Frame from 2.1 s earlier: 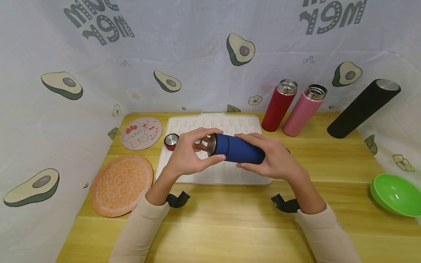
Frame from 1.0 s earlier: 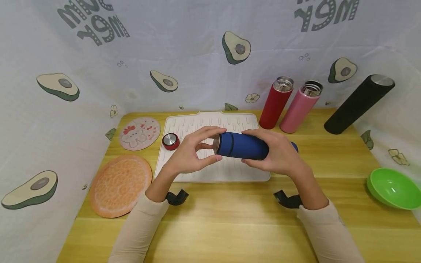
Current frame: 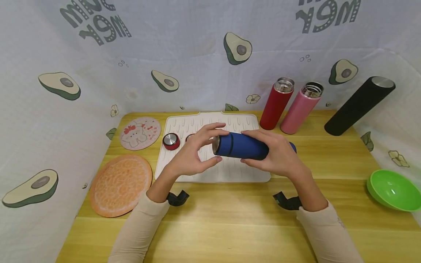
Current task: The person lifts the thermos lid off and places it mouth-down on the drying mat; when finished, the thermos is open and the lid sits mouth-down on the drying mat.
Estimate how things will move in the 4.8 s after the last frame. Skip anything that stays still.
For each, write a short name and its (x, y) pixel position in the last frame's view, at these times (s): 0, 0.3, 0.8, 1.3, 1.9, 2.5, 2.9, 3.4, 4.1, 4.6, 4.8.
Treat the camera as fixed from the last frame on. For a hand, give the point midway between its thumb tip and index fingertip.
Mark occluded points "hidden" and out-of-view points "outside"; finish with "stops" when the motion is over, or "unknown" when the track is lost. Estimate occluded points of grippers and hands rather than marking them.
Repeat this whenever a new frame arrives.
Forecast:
blue thermos body: (261, 148) (261, 148) (261, 147) (260, 146) (261, 144) (264, 144) (263, 146) (263, 145) (264, 145) (264, 140) (268, 130)
blue thermos lid: (222, 145) (222, 144) (222, 142) (222, 143) (223, 138) (225, 139) (224, 142) (224, 139) (224, 140) (220, 133) (218, 132)
left hand: (233, 146) (233, 145) (231, 139) (233, 145) (233, 138) (234, 142) (233, 144) (234, 138) (233, 140) (228, 132) (226, 130)
right hand: (251, 148) (251, 149) (251, 148) (250, 147) (252, 145) (254, 145) (254, 146) (253, 146) (254, 146) (259, 140) (272, 131)

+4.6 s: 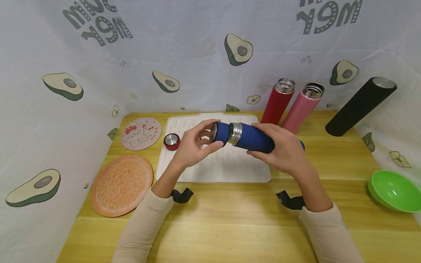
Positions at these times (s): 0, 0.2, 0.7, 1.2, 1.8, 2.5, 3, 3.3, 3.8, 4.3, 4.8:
blue thermos body: (264, 140) (269, 130) (303, 114) (329, 108) stops
blue thermos lid: (220, 133) (219, 131) (216, 130) (217, 136) (218, 141) stops
black thermos body: (356, 110) (356, 110) (356, 110) (356, 110) (356, 110) (356, 110) (356, 110) (356, 110) (356, 106) (357, 115) (345, 117)
black thermos lid: (382, 87) (382, 87) (382, 87) (382, 87) (382, 87) (382, 87) (382, 87) (382, 87) (381, 86) (379, 94) (363, 90)
left hand: (228, 133) (227, 131) (224, 130) (225, 136) (225, 141) (226, 142) (229, 141) (230, 141) (236, 143) (241, 147) (238, 144)
right hand: (260, 140) (272, 131) (315, 111) (347, 102) (344, 99) (345, 103) (356, 105) (368, 105) (375, 103) (376, 106) (362, 107)

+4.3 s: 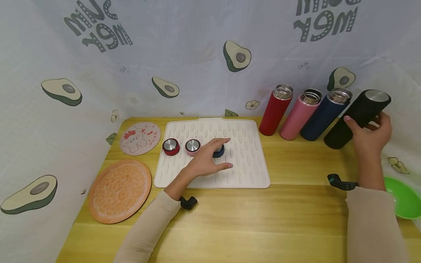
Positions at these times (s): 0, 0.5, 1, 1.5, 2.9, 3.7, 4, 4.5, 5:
black thermos body: (352, 123) (342, 127) (302, 133) (268, 141) (251, 152) (257, 149) stops
black thermos lid: (375, 100) (360, 97) (303, 100) (248, 121) (219, 148) (218, 146) (219, 144) (219, 146) (220, 147)
left hand: (239, 152) (236, 149) (229, 141) (228, 140) (233, 150) (228, 139) (231, 145) (229, 148) (226, 147)
right hand: (373, 112) (359, 113) (312, 116) (268, 133) (244, 154) (243, 151) (247, 150) (248, 152) (246, 154)

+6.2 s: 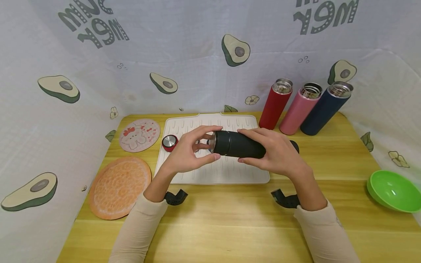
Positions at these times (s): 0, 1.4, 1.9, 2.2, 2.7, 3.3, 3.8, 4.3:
black thermos body: (259, 146) (260, 147) (259, 145) (260, 141) (278, 123) (317, 112) (363, 110) hidden
black thermos lid: (220, 142) (219, 144) (217, 139) (217, 135) (221, 137) (232, 139) (236, 140) hidden
left hand: (229, 143) (228, 145) (226, 138) (224, 134) (230, 136) (243, 139) (245, 139) unknown
right hand: (248, 148) (248, 149) (250, 147) (254, 143) (280, 123) (331, 104) (382, 102) unknown

